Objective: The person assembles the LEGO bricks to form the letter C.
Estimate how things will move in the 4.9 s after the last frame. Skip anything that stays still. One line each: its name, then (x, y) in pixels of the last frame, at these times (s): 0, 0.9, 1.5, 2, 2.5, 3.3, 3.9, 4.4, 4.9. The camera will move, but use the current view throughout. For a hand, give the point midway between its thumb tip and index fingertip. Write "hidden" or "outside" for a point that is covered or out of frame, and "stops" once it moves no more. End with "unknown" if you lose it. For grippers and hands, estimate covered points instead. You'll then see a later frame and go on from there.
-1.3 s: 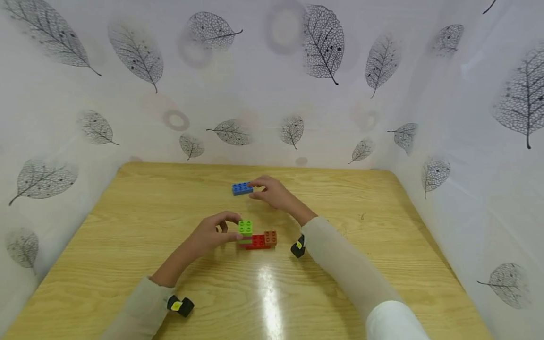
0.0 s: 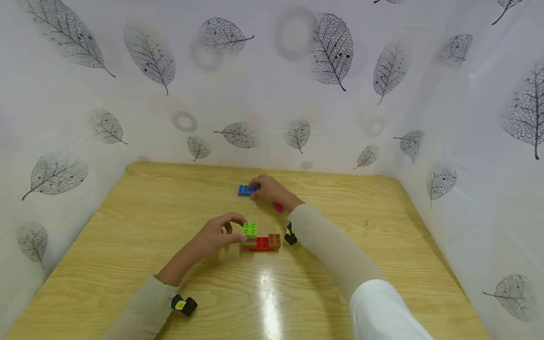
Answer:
long blue LEGO brick: (248, 191) (250, 199) (261, 209) (266, 221) (264, 225) stops
right hand: (249, 193) (252, 200) (262, 212) (267, 225) (266, 229) stops

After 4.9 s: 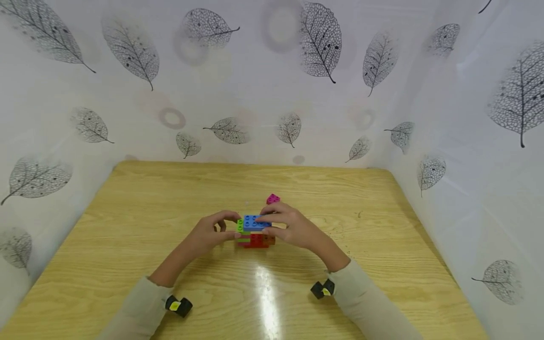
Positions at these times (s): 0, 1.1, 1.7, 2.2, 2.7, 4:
small magenta LEGO brick: (273, 199) (273, 200) (273, 201) (272, 201) (271, 201) (274, 227)
right hand: (260, 229) (273, 204) (275, 200) (270, 204) (270, 205) (274, 231)

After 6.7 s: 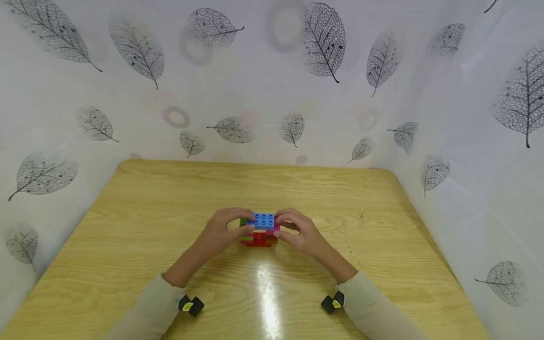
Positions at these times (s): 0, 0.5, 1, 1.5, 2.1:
long blue LEGO brick: (261, 221) (261, 221) (261, 221) (262, 218) (266, 200)
small magenta LEGO brick: (275, 229) (276, 229) (276, 228) (276, 228) (277, 208)
left hand: (255, 226) (254, 225) (241, 227) (244, 226) (251, 207)
right hand: (275, 230) (276, 230) (277, 231) (277, 228) (279, 208)

